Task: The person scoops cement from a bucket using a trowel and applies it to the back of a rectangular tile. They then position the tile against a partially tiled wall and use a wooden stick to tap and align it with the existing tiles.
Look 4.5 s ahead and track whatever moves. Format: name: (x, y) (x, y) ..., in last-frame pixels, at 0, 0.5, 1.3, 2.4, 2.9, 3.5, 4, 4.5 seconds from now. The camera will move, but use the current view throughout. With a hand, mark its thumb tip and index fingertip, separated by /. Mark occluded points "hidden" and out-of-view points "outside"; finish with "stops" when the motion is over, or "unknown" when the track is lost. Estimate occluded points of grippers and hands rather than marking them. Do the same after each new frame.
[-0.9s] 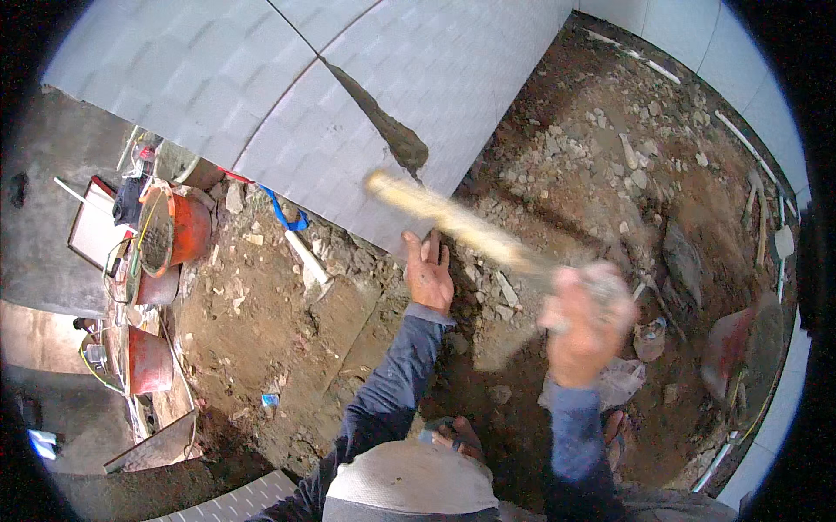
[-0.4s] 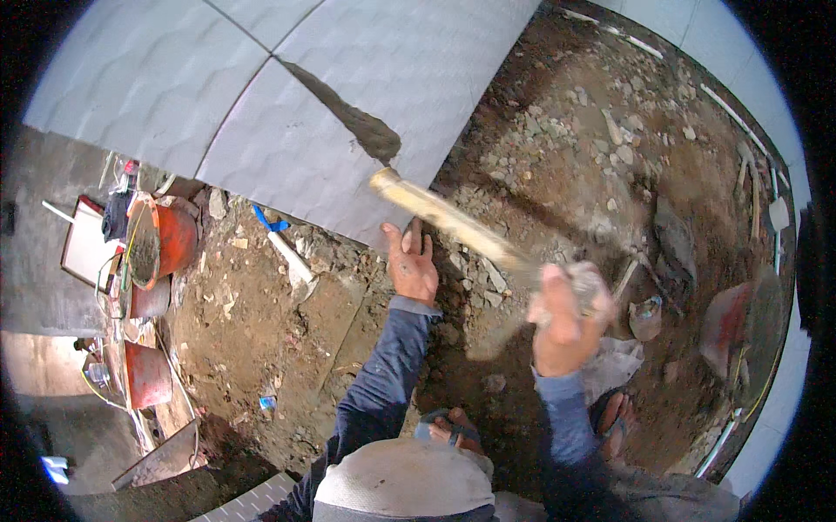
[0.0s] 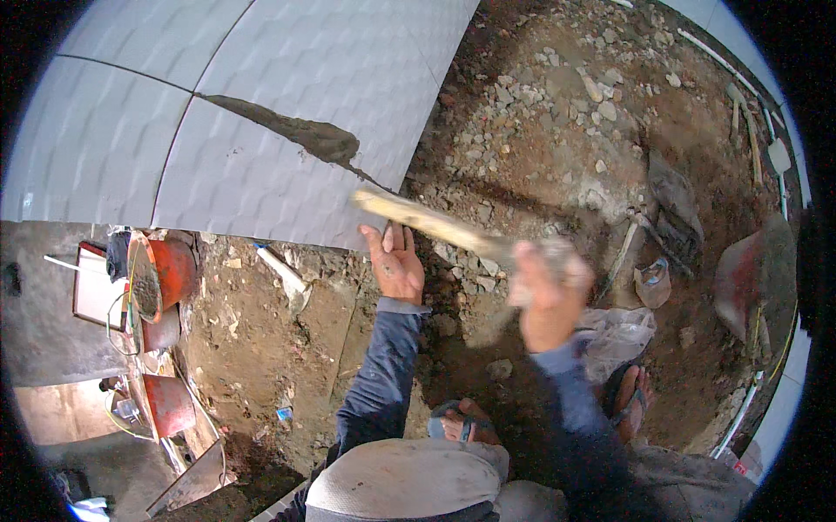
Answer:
wooden stick: (464, 236) (475, 228) (365, 212) (366, 204) (367, 218) (327, 220) (326, 236) (332, 222)
right hand: (531, 247)/(531, 262) (542, 239)/(541, 247) (523, 230)/(543, 233) (521, 231)/(538, 237) (532, 234)/(545, 238) (522, 245)/(534, 254) (515, 257)/(528, 267) (503, 243)/(523, 253)

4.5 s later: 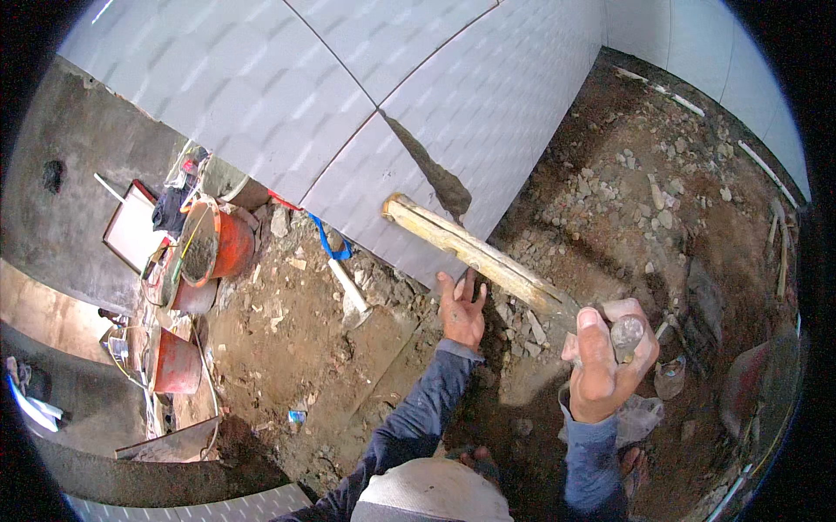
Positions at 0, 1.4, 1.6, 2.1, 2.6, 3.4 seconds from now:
wooden stick: (499, 268) (641, 179) stops
dirty grey rag: (703, 303) (698, 306) (723, 250) (431, 149) (513, 260) (529, 203)
left hand: (440, 274)/(452, 267) (498, 322)/(492, 309) (496, 331)/(488, 315) (463, 352)/(449, 333) (468, 357)/(454, 337) (398, 364)/(378, 350)
right hand: (588, 315)/(597, 325) (718, 295)/(724, 286) (743, 215)/(738, 197) (418, 97)/(388, 81) (528, 258)/(528, 238) (542, 177)/(547, 166)

